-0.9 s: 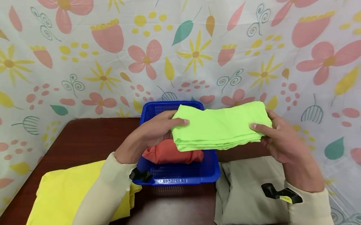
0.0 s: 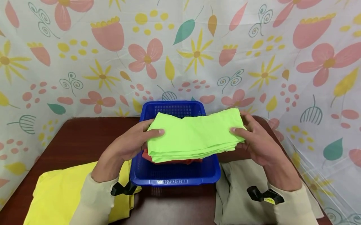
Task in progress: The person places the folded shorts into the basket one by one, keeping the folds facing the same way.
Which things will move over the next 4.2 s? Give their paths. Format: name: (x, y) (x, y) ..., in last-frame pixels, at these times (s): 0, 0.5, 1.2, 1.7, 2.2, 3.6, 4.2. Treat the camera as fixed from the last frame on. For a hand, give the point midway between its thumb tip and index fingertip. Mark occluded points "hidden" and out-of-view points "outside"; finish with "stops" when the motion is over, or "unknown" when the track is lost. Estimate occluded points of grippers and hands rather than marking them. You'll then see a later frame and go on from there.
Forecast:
neon green folded shorts: (195, 136) (185, 140) (178, 149) (178, 151) (177, 154) stops
left hand: (173, 127) (164, 131) (158, 132) (159, 136) (162, 144) (157, 146) (156, 146)
right hand: (236, 120) (225, 124) (213, 133) (210, 135) (208, 139) (211, 146) (212, 147)

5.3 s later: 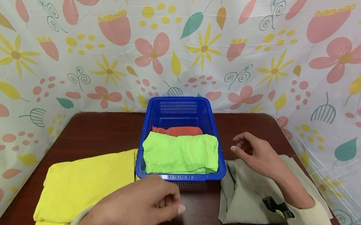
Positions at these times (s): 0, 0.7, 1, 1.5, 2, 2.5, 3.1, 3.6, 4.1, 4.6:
grey-khaki folded shorts: (265, 189) (265, 189) (265, 189) (265, 189) (265, 189) (265, 189) (273, 190) (276, 190) (272, 188) (273, 188)
left hand: (189, 210) (209, 221) (218, 213) (223, 198) (228, 193) (231, 193) (247, 200) (249, 196) (242, 183) (244, 185)
right hand: (238, 145) (255, 146) (270, 142) (288, 141) unknown

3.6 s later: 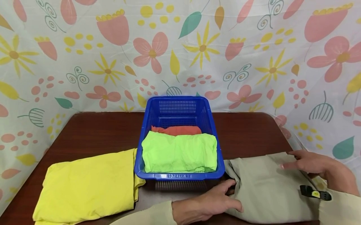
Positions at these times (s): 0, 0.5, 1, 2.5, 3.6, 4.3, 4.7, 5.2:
grey-khaki folded shorts: (271, 187) (270, 186) (270, 187) (277, 189) (274, 186) (252, 175) (240, 167) (229, 161)
left hand: (248, 194) (240, 182) (243, 184) (249, 206) (246, 197) (223, 172) (211, 161) (198, 153)
right hand: (290, 158) (288, 158) (287, 161) (300, 160) (294, 160) (283, 154) (275, 150) (267, 145)

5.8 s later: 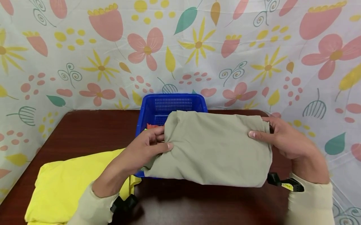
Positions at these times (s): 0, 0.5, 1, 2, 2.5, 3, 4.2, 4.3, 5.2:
grey-khaki folded shorts: (213, 148) (203, 136) (193, 126) (185, 110) (180, 106) (174, 107) (174, 110) stops
left hand: (182, 137) (169, 127) (159, 119) (150, 106) (145, 104) (143, 106) (145, 108) stops
right hand: (254, 133) (245, 120) (238, 109) (227, 93) (223, 89) (213, 92) (209, 95) (209, 95) (212, 96)

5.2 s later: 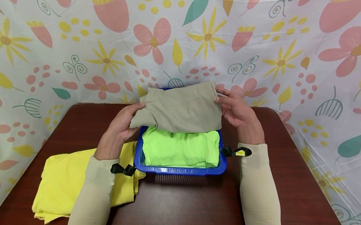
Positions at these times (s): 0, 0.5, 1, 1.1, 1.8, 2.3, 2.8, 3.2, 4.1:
grey-khaki folded shorts: (180, 109) (181, 110) (182, 114) (183, 115) (182, 112) (180, 110) (179, 115) (178, 118) (180, 119)
left hand: (151, 104) (153, 105) (157, 104) (157, 106) (153, 104) (152, 102) (155, 104) (155, 106) (164, 122)
right hand: (221, 92) (219, 92) (217, 91) (215, 94) (214, 96) (214, 96) (214, 98) (212, 101) (207, 127)

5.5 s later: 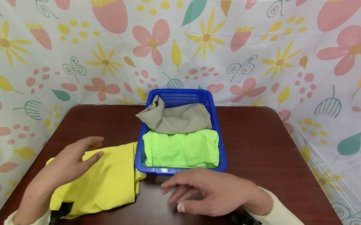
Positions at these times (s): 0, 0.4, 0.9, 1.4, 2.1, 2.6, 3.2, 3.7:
yellow folded shorts: (93, 181) (93, 181) (93, 181) (93, 181) (85, 175) (83, 175) (79, 177) (76, 179)
left hand: (111, 147) (92, 149) (71, 149) (59, 157) (67, 159) (68, 159) (72, 162) (66, 157)
right hand: (176, 200) (159, 207) (155, 186) (148, 184) (136, 189) (123, 191) (110, 187) (106, 190)

